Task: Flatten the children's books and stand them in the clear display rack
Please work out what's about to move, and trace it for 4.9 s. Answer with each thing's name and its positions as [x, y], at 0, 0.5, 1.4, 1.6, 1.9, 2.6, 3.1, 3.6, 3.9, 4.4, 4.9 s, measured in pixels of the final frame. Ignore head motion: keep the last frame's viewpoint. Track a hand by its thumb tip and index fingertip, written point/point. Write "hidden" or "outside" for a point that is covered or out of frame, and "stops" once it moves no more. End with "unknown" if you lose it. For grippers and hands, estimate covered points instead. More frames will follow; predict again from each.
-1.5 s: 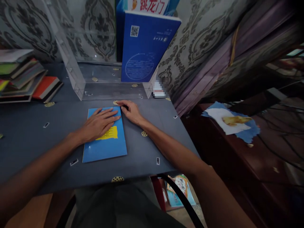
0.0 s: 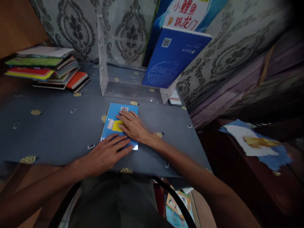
left hand: [120, 153]/[133, 148] [101, 142]/[107, 133] [110, 122]/[114, 116] [110, 123]/[114, 115] [110, 122]/[114, 115] [109, 122]/[114, 115] [118, 118]/[121, 113] [131, 112]/[138, 112] [129, 112]/[138, 112] [133, 113]/[138, 113] [107, 113]/[110, 108]
right hand: [118, 126]/[114, 119] [130, 151]/[122, 141] [112, 148]/[105, 137] [118, 127]/[112, 119] [114, 111]/[108, 106] [134, 115]/[130, 106] [135, 116]/[133, 109] [141, 114]/[139, 101] [140, 118]/[136, 113] [138, 145]/[135, 141] [134, 150]/[132, 140]

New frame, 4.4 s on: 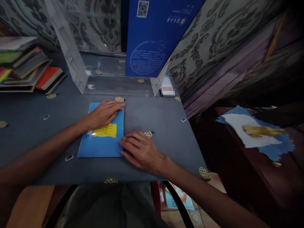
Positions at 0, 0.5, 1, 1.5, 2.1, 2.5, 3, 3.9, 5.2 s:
light blue book with yellow heart: [103, 129] [101, 130] [101, 131] [104, 123] [105, 126] [104, 125] [105, 125] [104, 123] [93, 118]
left hand: [116, 112]/[123, 111] [83, 118]/[88, 109] [91, 128]/[94, 118] [90, 124]/[94, 116] [88, 117]/[84, 116] [96, 114]/[96, 114] [95, 115]/[101, 109] [123, 145]/[131, 134] [68, 115]/[73, 122]
right hand: [121, 151]/[118, 146] [116, 157]/[115, 145] [116, 159]/[112, 140] [122, 142]/[115, 127] [132, 118]/[125, 113] [116, 119]/[110, 114] [111, 127]/[114, 111] [126, 113]/[117, 108] [122, 121]/[120, 115]

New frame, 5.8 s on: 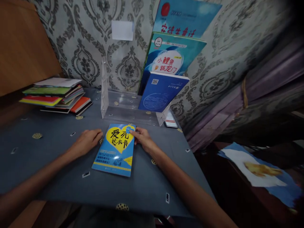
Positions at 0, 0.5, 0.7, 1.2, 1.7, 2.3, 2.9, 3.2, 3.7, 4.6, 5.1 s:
left hand: [105, 134]/[99, 141] [111, 132]/[112, 131] [111, 132]/[112, 131] [111, 132]/[114, 128] [128, 136]/[133, 133] [127, 163]/[135, 163] [122, 173]/[134, 169] [110, 145]/[111, 133] [106, 135]/[103, 125] [109, 140]/[109, 131] [112, 142]/[111, 131]
right hand: [126, 131]/[129, 132] [125, 135]/[123, 128] [114, 141]/[112, 133] [132, 136]/[128, 131] [138, 128]/[132, 125] [135, 132]/[130, 129] [125, 144]/[128, 131] [118, 166]/[123, 142] [118, 169]/[124, 145] [141, 131]/[142, 120] [155, 109]/[156, 102]

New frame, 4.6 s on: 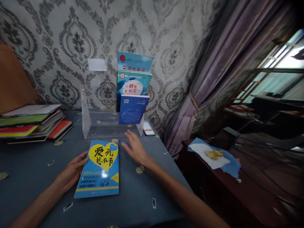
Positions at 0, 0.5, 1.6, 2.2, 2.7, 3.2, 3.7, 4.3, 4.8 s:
right hand: [122, 144]/[123, 133] [132, 122]/[132, 116] [122, 140]/[120, 136] [117, 152]/[115, 145] [118, 153]/[115, 146] [134, 111]/[133, 105] [126, 104]/[128, 100] [128, 105]/[129, 105] [123, 127]/[125, 120]

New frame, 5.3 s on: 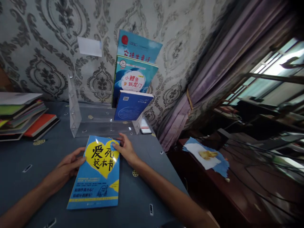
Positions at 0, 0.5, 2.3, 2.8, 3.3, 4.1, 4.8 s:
light blue book with yellow heart: [97, 170] [107, 153] [132, 118] [138, 87] [139, 95] [133, 104] [134, 104]
left hand: [89, 156]/[91, 148] [93, 146]/[91, 137] [118, 120]/[115, 117] [121, 93]/[120, 86] [123, 101]/[121, 94] [119, 110]/[117, 104] [117, 113]/[120, 105]
right hand: [111, 143]/[117, 133] [114, 157]/[110, 147] [138, 123]/[134, 111] unknown

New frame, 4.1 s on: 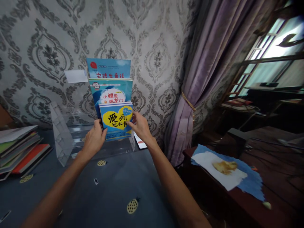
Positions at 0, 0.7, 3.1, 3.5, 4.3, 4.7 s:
thin white booklet: [14, 134] [14, 134] outside outside [3, 182] [28, 194]
left hand: [105, 129]/[102, 123] [104, 133]/[106, 124] outside outside [6, 200]/[24, 189] [32, 216]/[44, 202]
right hand: [128, 122]/[129, 115] [127, 125]/[129, 123] [125, 166]/[124, 167] stops

